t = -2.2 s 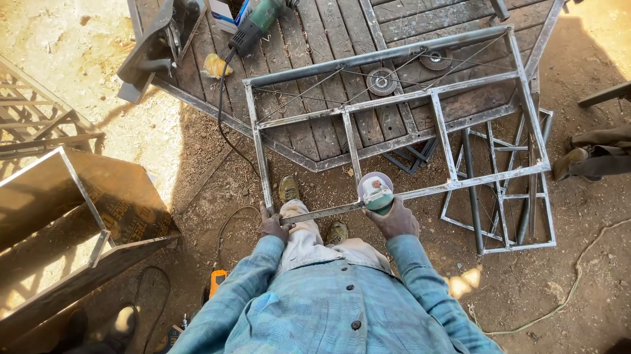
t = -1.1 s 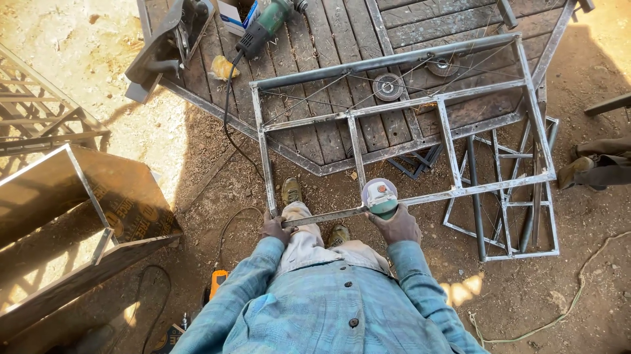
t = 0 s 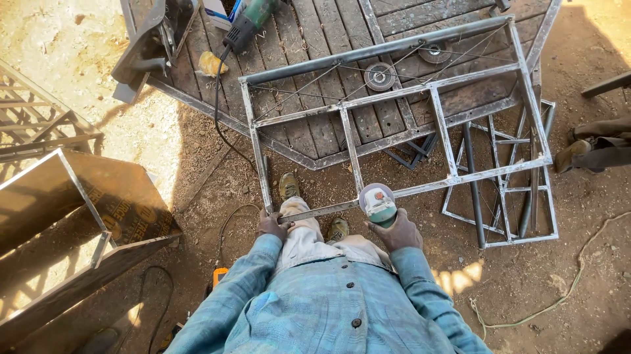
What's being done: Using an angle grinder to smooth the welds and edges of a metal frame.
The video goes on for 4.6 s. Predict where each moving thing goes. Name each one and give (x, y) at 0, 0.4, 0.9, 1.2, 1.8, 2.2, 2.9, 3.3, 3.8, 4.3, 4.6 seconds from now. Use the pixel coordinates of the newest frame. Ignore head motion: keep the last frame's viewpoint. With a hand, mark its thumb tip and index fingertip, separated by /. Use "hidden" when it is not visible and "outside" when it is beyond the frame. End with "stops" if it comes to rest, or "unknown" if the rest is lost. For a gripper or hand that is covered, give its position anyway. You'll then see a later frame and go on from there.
green and silver angle grinder with purple disc: (379, 206) (385, 212) (391, 210) (386, 206) (383, 207) (366, 184) (358, 157) (352, 142) (351, 127) (351, 120) (355, 143)
right hand: (365, 222)/(391, 218) (372, 228)/(397, 224) (378, 223)/(403, 221) (373, 220)/(398, 216) (367, 221)/(392, 220) (348, 196)/(374, 194) (340, 165)/(365, 165) (335, 152)/(359, 153) (333, 137)/(354, 139) (335, 130)/(357, 131) (341, 150)/(361, 154)

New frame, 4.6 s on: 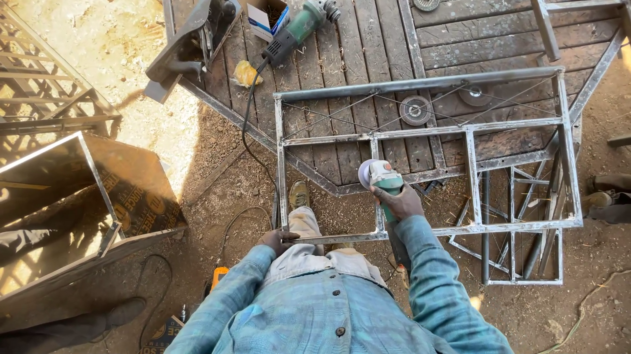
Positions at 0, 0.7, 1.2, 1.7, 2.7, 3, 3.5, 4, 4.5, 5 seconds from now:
green and silver angle grinder with purple disc: (385, 181) (390, 170) (394, 198) (391, 190) (393, 173) (394, 167) (394, 158) (394, 155) (387, 189) (397, 221)
right hand: (371, 187)/(389, 191) (375, 175)/(392, 184) (377, 211)/(406, 212) (377, 202)/(404, 203) (378, 184)/(405, 183) (378, 179)/(405, 179) (379, 169)/(406, 169) (379, 167)/(406, 167) (371, 201)/(397, 199) (378, 233)/(404, 234)

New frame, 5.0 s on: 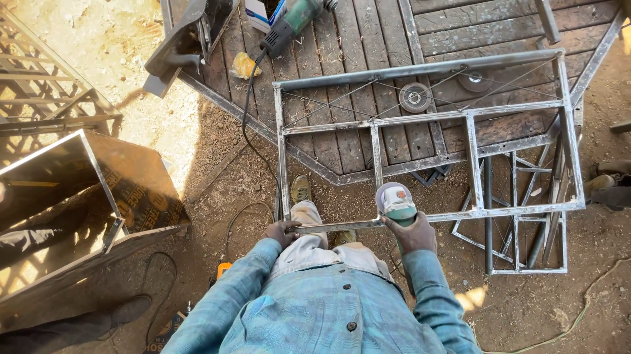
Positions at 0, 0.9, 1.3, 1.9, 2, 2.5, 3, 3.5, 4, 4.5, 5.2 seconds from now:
green and silver angle grinder with purple disc: (398, 206) (472, 276) (477, 284) (470, 278) (464, 273) (393, 227) (378, 229) (382, 229) (377, 228) (404, 225) (393, 225)
rectangular welded metal frame with wire cross-bracing: (426, 143) (424, 139) (432, 133) (438, 128) stops
left hand: (299, 234)/(301, 223) (336, 231)/(321, 229) (348, 225)/(332, 215) (344, 220)/(334, 209) (338, 222)/(334, 201) (301, 229)/(296, 216) (306, 232)/(301, 215) (306, 241)/(300, 217) (304, 242)/(299, 216) (307, 243)/(301, 217) (309, 243)/(302, 218)
right hand: (380, 219)/(406, 220) (455, 279)/(469, 286) (459, 285)/(473, 296) (452, 283)/(469, 288) (447, 280)/(469, 285) (380, 246)/(407, 237) (365, 245)/(395, 235) (368, 244)/(398, 235) (363, 243)/(393, 233) (391, 241)/(420, 233) (379, 241)/(409, 234)

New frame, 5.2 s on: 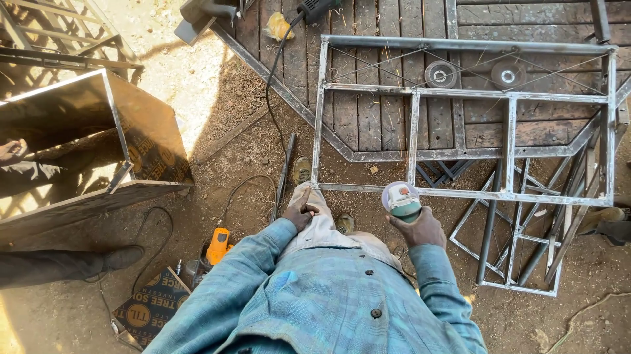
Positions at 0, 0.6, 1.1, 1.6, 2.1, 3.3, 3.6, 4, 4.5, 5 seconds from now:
green and silver angle grinder with purple disc: (402, 204) (402, 202) (404, 206) (417, 205) (377, 201) (368, 197) (357, 192) (350, 191) (336, 190) (332, 190)
left hand: (313, 214)/(310, 189) (314, 213)/(310, 189) (314, 213)/(310, 189) (314, 213)/(310, 189) (310, 212)/(308, 188) (311, 210)/(310, 187) (311, 212)/(310, 188) (309, 212)/(309, 187) (309, 212)/(309, 187) (289, 203)/(281, 190)
right hand: (386, 216)/(416, 216) (386, 214)/(415, 212) (390, 219)/(417, 219) (402, 217)/(431, 217) (365, 217)/(394, 208) (357, 217)/(386, 201) (350, 214)/(375, 196) (344, 213)/(367, 197) (334, 215)/(354, 197) (328, 215)/(348, 198)

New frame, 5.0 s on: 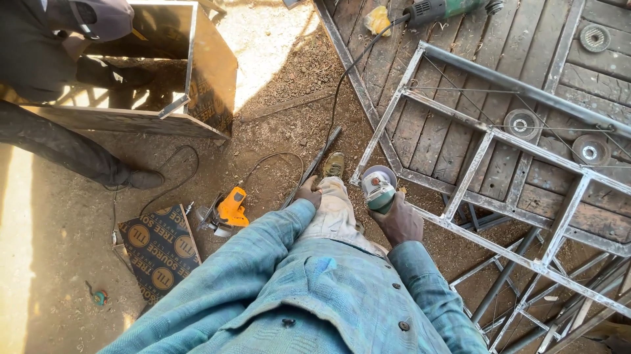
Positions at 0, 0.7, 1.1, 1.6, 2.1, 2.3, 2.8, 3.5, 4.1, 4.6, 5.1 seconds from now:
green and silver angle grinder with purple disc: (380, 192) (374, 190) (375, 190) (383, 193) (399, 202) (415, 212) (460, 237) (469, 278) (469, 273) (446, 244) (395, 205)
rectangular welded metal frame with wire cross-bracing: (527, 173) (527, 173) (527, 173) (527, 173) (527, 173) (527, 173) (527, 173) (538, 176) (536, 178) (529, 187) (527, 182)
left hand: (323, 188)/(319, 173) (324, 189)/(321, 177) (325, 190)/(323, 178) (326, 190)/(323, 179) (328, 191)/(326, 180) (329, 190)/(326, 179) (334, 190)/(333, 177) (357, 192)/(354, 178) (363, 187)/(355, 179) (358, 207)/(357, 199) (311, 200)/(315, 190)
right hand: (368, 213)/(392, 205) (362, 210)/(387, 203) (364, 209)/(389, 202) (369, 212)/(395, 206) (385, 217)/(411, 215) (398, 226)/(425, 226) (437, 245)/(466, 256) (452, 278)/(469, 292) (451, 273)/(470, 284) (424, 251)/(445, 262) (380, 219)/(407, 218)

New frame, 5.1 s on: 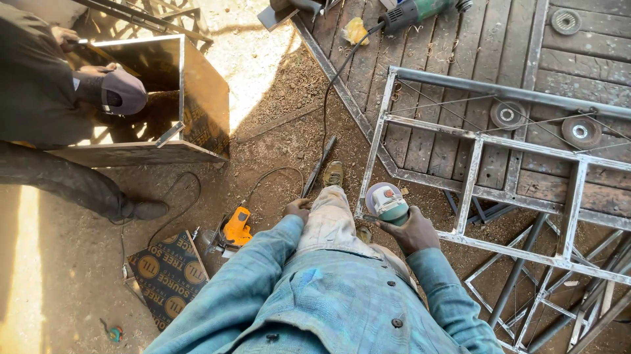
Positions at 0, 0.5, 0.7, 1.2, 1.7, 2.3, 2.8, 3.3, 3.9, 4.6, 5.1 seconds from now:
green and silver angle grinder with purple disc: (388, 206) (375, 208) (376, 202) (372, 183) (373, 156) (370, 174) (380, 143) (375, 180) (386, 125) (397, 110) (394, 105)
left hand: (309, 211)/(313, 200) (273, 229)/(267, 223) (276, 232)/(270, 226) (281, 225)/(275, 219) (276, 223)/(268, 214) (274, 216)/(267, 208) (276, 208)/(269, 200) (280, 206)/(274, 197) (344, 196)/(350, 191) (372, 190)/(367, 189) (365, 195)/(360, 195)
right hand: (375, 221)/(402, 217) (362, 223)/(389, 218) (365, 217)/(390, 212) (356, 195)/(383, 192) (358, 167)/(383, 169) (351, 185)/(374, 187) (362, 150)/(382, 155) (353, 192)/(375, 193) (372, 137)/(394, 141) (383, 120)/(404, 124) (376, 112)/(395, 115)

